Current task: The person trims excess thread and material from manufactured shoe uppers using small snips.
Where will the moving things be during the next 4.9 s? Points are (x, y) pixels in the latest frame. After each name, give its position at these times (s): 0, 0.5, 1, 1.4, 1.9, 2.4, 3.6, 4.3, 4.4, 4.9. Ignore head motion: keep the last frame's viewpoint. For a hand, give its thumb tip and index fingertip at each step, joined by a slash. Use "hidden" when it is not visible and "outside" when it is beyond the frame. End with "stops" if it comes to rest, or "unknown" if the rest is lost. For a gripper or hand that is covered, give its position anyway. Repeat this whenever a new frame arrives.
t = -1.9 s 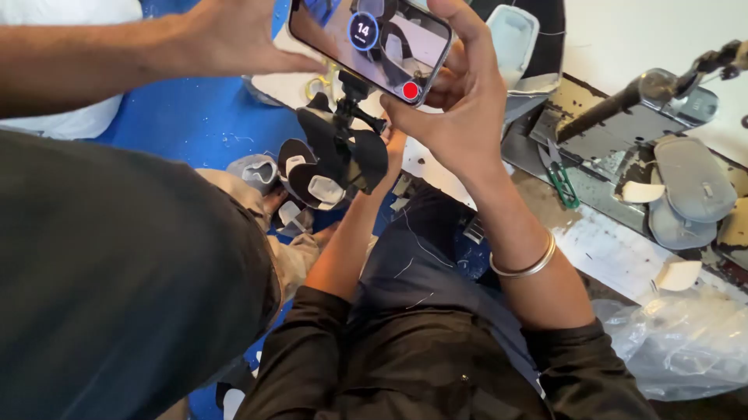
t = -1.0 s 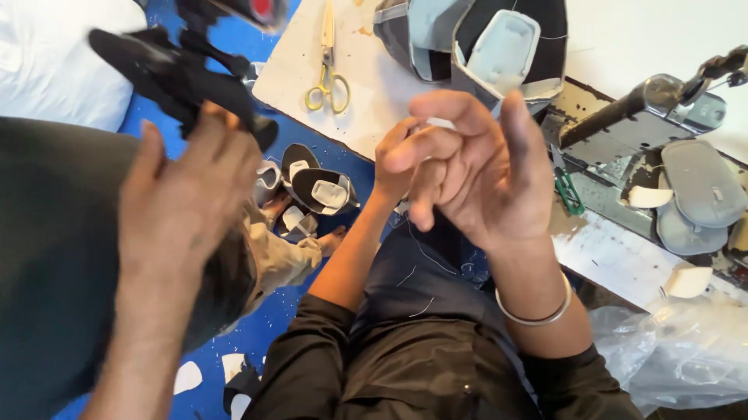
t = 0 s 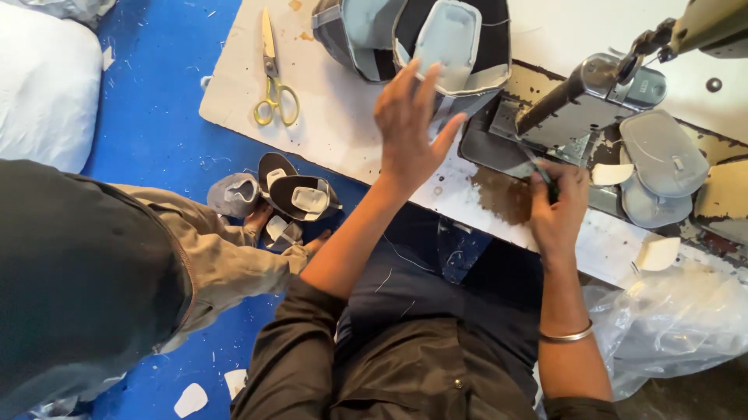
green-handled thread snips: (541, 173) (578, 172) (479, 191) (468, 217) (452, 217) hidden (522, 189) (480, 177) (480, 176) (474, 190)
gray knit shoe upper: (456, 56) (461, 200) (447, 246) (439, 234) (412, 234) (416, 244) hidden hidden hidden hidden
gray knit shoe upper: (356, 35) (356, 35) (356, 35) (356, 35) (356, 35) (356, 35) (448, 155) (440, 149) stops
left hand: (463, 117)/(433, 70) (464, 257)/(459, 224) (427, 316)/(439, 288) (435, 270)/(435, 238) (396, 261)/(396, 243) (404, 275)/(406, 257) (444, 184)/(446, 160) (458, 167)/(456, 165) (452, 168)/(454, 166) (443, 173)/(449, 168)
right hand: (537, 175)/(543, 171) (562, 177)/(555, 182) (464, 189)/(462, 175) (440, 215)/(446, 204) (467, 213)/(443, 213) (431, 207)/(427, 208) (493, 192)/(511, 185) (468, 180)/(482, 172) (469, 177)/(483, 172) (462, 192)/(477, 179)

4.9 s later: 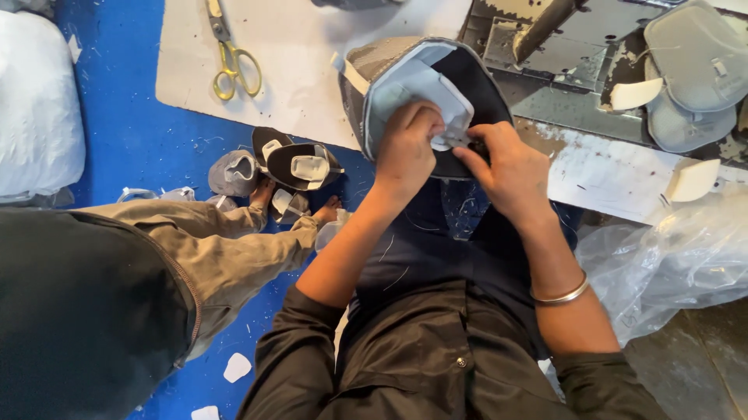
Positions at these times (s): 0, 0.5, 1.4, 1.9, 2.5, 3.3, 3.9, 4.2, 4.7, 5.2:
green-handled thread snips: (470, 146) (475, 160) (468, 204) (496, 188) (479, 126) (463, 137) (455, 128) (492, 127) (468, 133) (476, 153)
gray knit shoe upper: (425, 105) (420, 121) (431, 85) (423, 94) (410, 86) (408, 88) (411, 85) (405, 86) (404, 90) (366, 121)
left hand: (433, 129)/(438, 123) (446, 106)/(442, 101) (369, 157)/(373, 95) (407, 132)/(391, 108) (425, 109)/(434, 94) (418, 132)/(420, 120) (423, 123)/(417, 117) (389, 165)/(387, 167) (395, 158)/(369, 153) (353, 179)/(343, 159)
right hand: (456, 150)/(473, 132) (461, 165)/(478, 148) (479, 173)/(475, 158) (475, 183)/(468, 177) (465, 130)/(481, 107) (451, 143)/(464, 124) (445, 131)/(454, 121) (474, 122)/(480, 107) (451, 132)/(463, 123) (452, 149)/(447, 152)

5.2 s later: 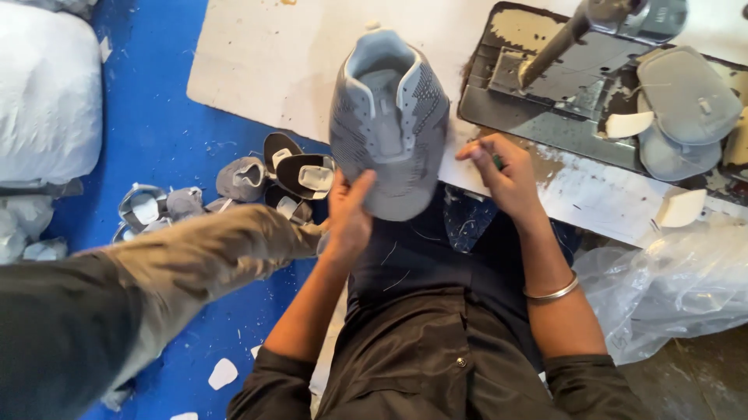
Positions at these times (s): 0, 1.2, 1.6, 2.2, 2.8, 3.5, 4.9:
green-handled thread snips: (493, 159) (503, 156) (479, 182) (469, 185) stops
gray knit shoe upper: (389, 123) (398, 151) (416, 162) (433, 180) (428, 172) (431, 174) (432, 179)
left hand: (372, 176)/(363, 158) (377, 170)/(384, 156) (394, 180)/(401, 168) (412, 193)/(421, 180) (417, 203)/(424, 187) stops
right hand: (471, 153)/(465, 156) (513, 149)/(494, 140) (462, 190)/(477, 164) (453, 188)/(478, 177) (463, 184)/(480, 181) (462, 186)/(480, 179) (459, 190)/(478, 179)

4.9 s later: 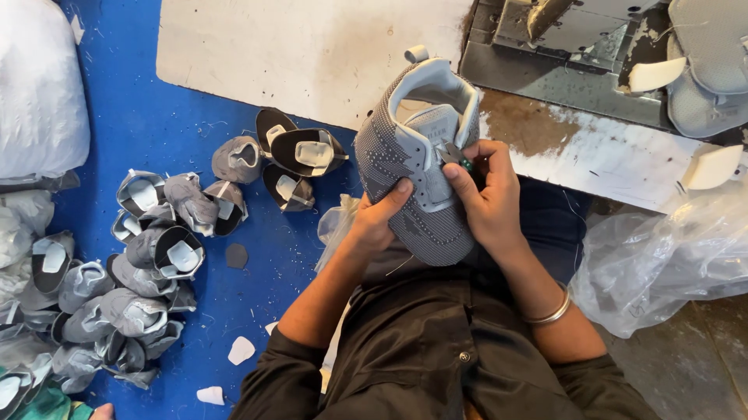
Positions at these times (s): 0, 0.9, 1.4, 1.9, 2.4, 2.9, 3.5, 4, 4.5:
green-handled thread snips: (460, 161) (479, 173) (561, 160) (460, 190) (493, 173) (527, 151) (520, 168) (471, 134) (464, 125)
gray knit shoe upper: (421, 157) (422, 160) (419, 153) (413, 142) (396, 127) (448, 118) (442, 111) stops
left hand: (404, 185)/(414, 171) (394, 175)/(406, 160) (396, 168)/(406, 154) (387, 158)/(396, 142) (382, 172)/(394, 141) (405, 158)/(397, 136) (461, 120)/(446, 91) (438, 100)/(435, 96) (435, 100)/(429, 98)
right hand: (449, 168)/(469, 155) (458, 178)/(477, 152) (528, 160)/(528, 157) (449, 199)/(452, 173) (492, 184)/(478, 152) (503, 151)/(514, 146) (546, 166)/(525, 135) (457, 136)/(477, 121) (452, 130)/(473, 118)

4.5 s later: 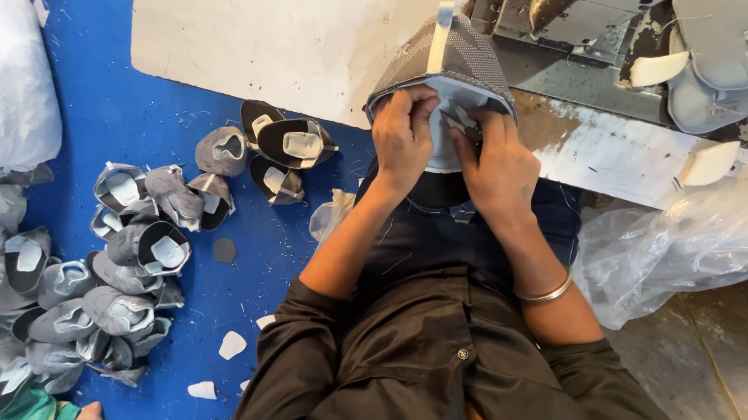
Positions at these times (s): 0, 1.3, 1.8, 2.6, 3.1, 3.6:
green-handled thread snips: (465, 126) (467, 122) (476, 133) (532, 179) (566, 127) (561, 132)
gray knit shoe upper: (441, 107) (442, 108) (445, 111) (440, 141) (430, 115) (333, 123)
left hand: (435, 100)/(429, 98) (439, 100)/(436, 96) (424, 122)/(430, 101) (411, 183)/(437, 154) (385, 144)/(405, 124) (302, 154)/(296, 119)
right hand: (453, 132)/(474, 119) (455, 129)/(475, 113) (460, 134)/(484, 117) (502, 190)/(487, 177) (549, 110)/(538, 122) (544, 114)/(536, 125)

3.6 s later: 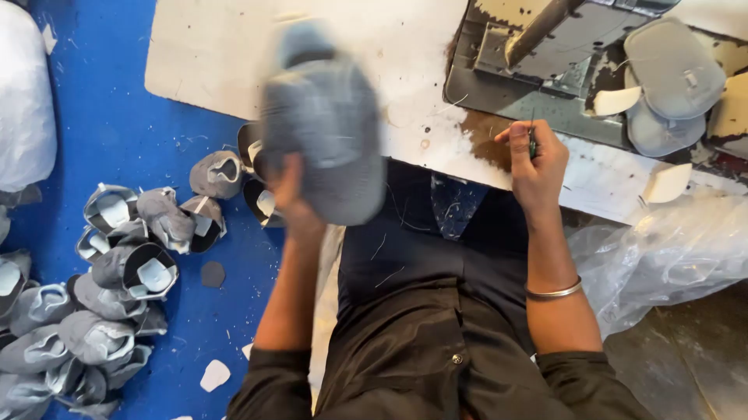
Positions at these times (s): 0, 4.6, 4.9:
green-handled thread snips: (532, 140) hidden (478, 74)
left hand: (294, 155)/(288, 124) (269, 5)/(271, 3) (338, 43)/(323, 18)
right hand: (516, 123)/(510, 134) outside (449, 61)/(467, 64)

